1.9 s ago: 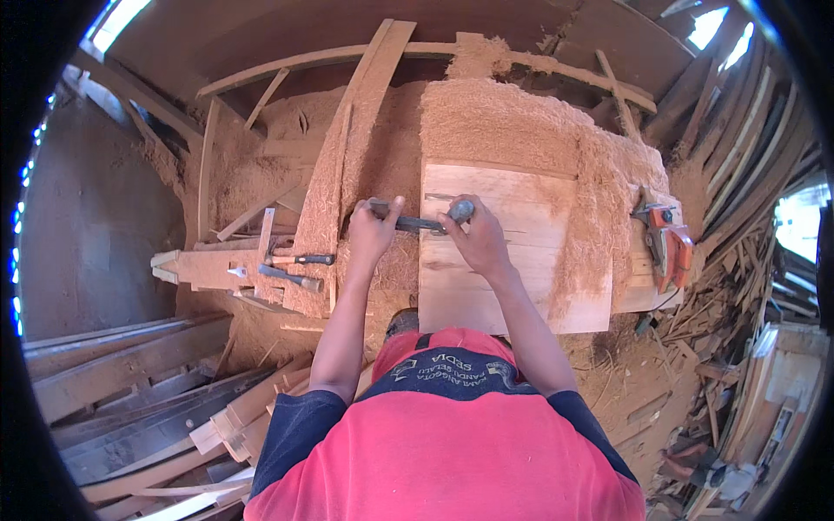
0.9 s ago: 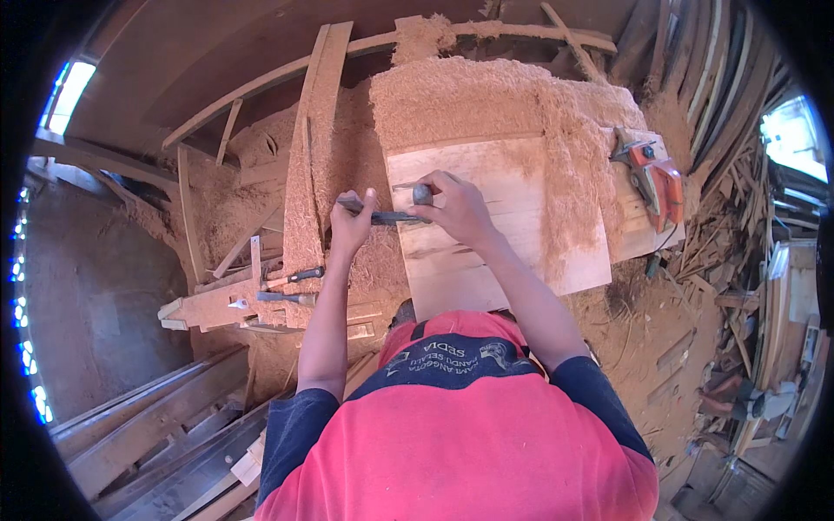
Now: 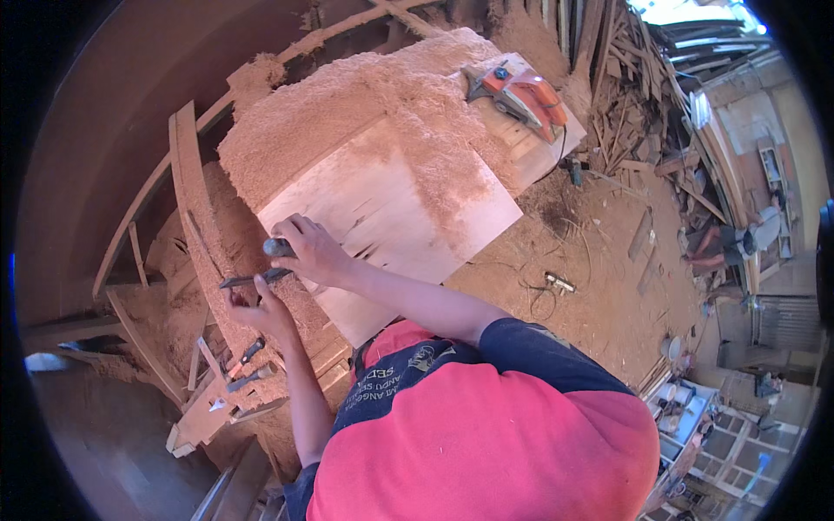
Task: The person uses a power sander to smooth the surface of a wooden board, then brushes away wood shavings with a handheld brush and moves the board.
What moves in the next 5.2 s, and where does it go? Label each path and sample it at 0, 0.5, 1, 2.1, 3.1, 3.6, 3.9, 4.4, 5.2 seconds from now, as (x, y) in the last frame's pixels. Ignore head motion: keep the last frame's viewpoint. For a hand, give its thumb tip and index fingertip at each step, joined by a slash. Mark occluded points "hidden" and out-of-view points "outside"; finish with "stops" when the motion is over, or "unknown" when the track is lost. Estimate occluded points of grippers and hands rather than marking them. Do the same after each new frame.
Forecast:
orange electric planer (power sander): (520, 99) (520, 99) (516, 92) (623, 188) (532, 237) (528, 199) (526, 205) (493, 235) (401, 312)
left hand: (259, 279)/(238, 285) (267, 235)/(267, 243) (236, 254)/(246, 264) (546, 202)/(529, 182) (570, 250)/(559, 227) (524, 224)/(500, 252) (521, 228)/(495, 258) (482, 262)/(458, 289) (382, 346)/(368, 361)
right hand: (279, 263)/(281, 228) (508, 196)/(515, 188) (534, 111)/(545, 94) (642, 201)/(643, 196) (571, 236)/(557, 223) (568, 188)/(557, 182) (563, 196)/(551, 188) (532, 227)/(526, 215) (426, 320)/(412, 305)

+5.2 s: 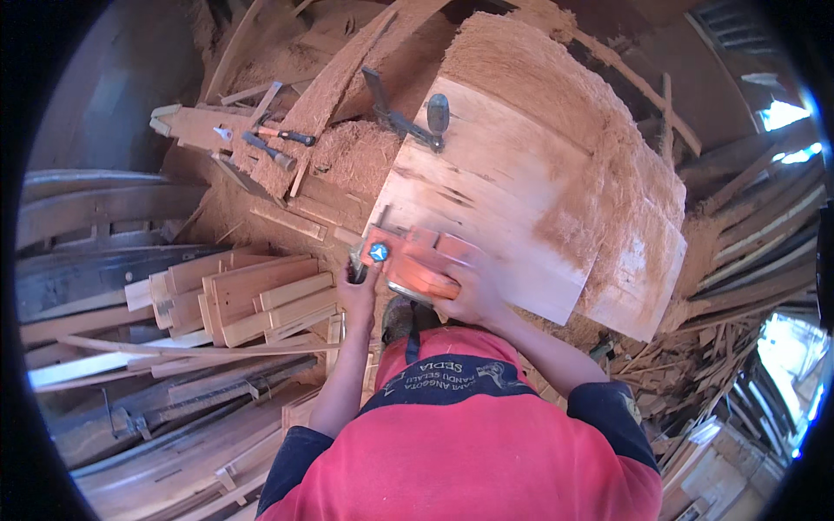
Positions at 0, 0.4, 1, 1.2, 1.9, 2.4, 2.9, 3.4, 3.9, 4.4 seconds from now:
orange electric planer (power sander): (420, 264) (349, 229) (566, 329) (570, 330) (446, 277) (347, 233) (477, 284) (559, 326) (438, 271) (355, 234)
left hand: (377, 263)/(352, 257) (304, 235)/(301, 228) (531, 332)/(499, 319) (537, 336)/(503, 324) (404, 281)/(370, 272) (298, 241)/(283, 238) (423, 289)/(403, 280) (523, 332)/(489, 319) (387, 275)/(359, 268) (308, 240)/(291, 240)
right hand: (433, 294)/(439, 273) (356, 265)/(365, 245) (582, 356)/(586, 334) (587, 358)/(592, 341) (467, 310)/(474, 291) (355, 268)/(365, 250) (499, 327)/(502, 303) (579, 357)/(583, 337) (455, 308)/(466, 291) (366, 270)/(376, 250)

